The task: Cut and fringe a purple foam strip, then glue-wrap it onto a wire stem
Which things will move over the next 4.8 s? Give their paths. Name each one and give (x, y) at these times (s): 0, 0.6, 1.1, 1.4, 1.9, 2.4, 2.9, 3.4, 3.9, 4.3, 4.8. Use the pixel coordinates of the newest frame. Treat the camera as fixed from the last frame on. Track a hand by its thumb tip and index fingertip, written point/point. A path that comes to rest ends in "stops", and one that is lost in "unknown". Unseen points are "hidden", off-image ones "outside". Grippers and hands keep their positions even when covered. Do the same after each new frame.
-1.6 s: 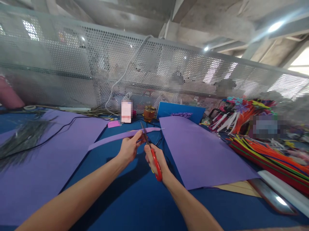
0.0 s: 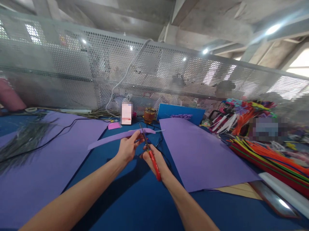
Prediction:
right hand: (141, 152)/(144, 151) (144, 148)/(145, 155) (145, 147)/(145, 156) (146, 147)/(145, 156) (146, 147)/(145, 156) (142, 152)/(143, 152) (142, 151)/(143, 151) (145, 147)/(146, 156) stops

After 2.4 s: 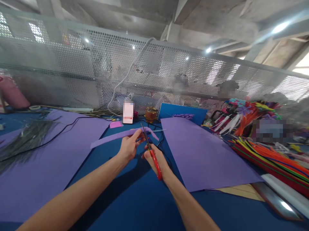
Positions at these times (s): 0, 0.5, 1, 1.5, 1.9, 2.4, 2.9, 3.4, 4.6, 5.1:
right hand: (143, 151)/(144, 150) (143, 150)/(144, 150) (146, 146)/(147, 154) (146, 145)/(147, 155) (146, 145)/(147, 155) (147, 145)/(146, 155) (146, 145)/(146, 155) (144, 146)/(146, 153) (145, 146)/(144, 150) (147, 145)/(148, 154)

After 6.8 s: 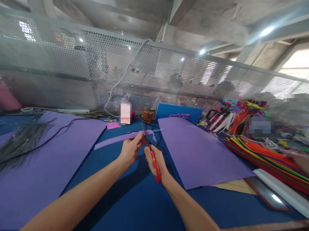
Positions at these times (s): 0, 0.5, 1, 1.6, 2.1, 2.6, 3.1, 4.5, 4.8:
purple foam strip: (127, 136) (127, 137) (129, 135) (127, 135) (128, 136) (128, 136) (128, 136) (122, 133) (118, 129)
left hand: (144, 133)/(143, 135) (144, 133)/(144, 135) (143, 133)/(143, 135) (142, 131)/(141, 134) (145, 133)/(144, 135) (144, 133)/(143, 135) (143, 133)/(142, 135) (130, 130)/(127, 134) (130, 124)/(127, 127)
right hand: (143, 147)/(142, 152) (145, 147)/(144, 154) (145, 146)/(144, 153) (141, 152)/(142, 150) (144, 147)/(146, 155) (145, 146)/(145, 154) (143, 149)/(142, 152) (152, 140)/(145, 151) (138, 154)/(139, 154)

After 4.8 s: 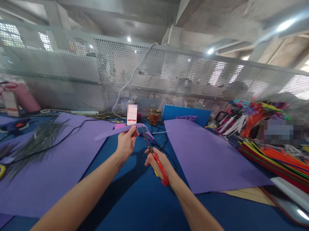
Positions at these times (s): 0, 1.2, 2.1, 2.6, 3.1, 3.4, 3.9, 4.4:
purple foam strip: (126, 129) (133, 134) stops
left hand: (137, 124)/(135, 127) (149, 131)/(147, 133) (151, 134)/(148, 136) (150, 134)/(148, 136) (150, 134)/(148, 136) (150, 134)/(148, 137) (149, 134)/(147, 137) (148, 132)/(146, 135)
right hand: (144, 154)/(146, 154) (145, 155)/(148, 151) (149, 147)/(150, 154) stops

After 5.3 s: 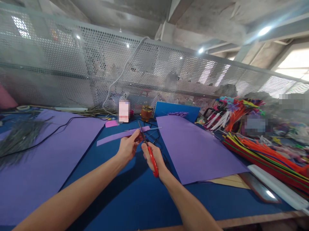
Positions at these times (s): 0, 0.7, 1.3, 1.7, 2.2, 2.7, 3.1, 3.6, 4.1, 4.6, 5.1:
right hand: (142, 143)/(143, 152) (142, 143)/(142, 152) (143, 142)/(141, 152) (140, 146)/(140, 146) (139, 147)/(140, 147) (141, 144)/(145, 152) (141, 143)/(143, 151) (142, 143)/(142, 150) (137, 149)/(139, 145) (139, 147)/(140, 146) (142, 143)/(145, 151)

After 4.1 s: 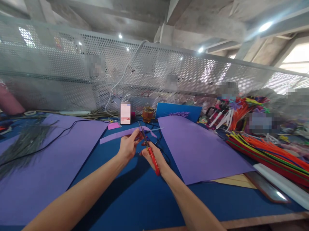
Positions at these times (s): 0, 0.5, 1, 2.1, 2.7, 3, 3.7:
right hand: (139, 150)/(141, 146) (141, 148)/(142, 147) (144, 143)/(147, 152) (144, 143)/(145, 152) (143, 147)/(141, 148) (140, 150)/(140, 147) (143, 144)/(142, 151)

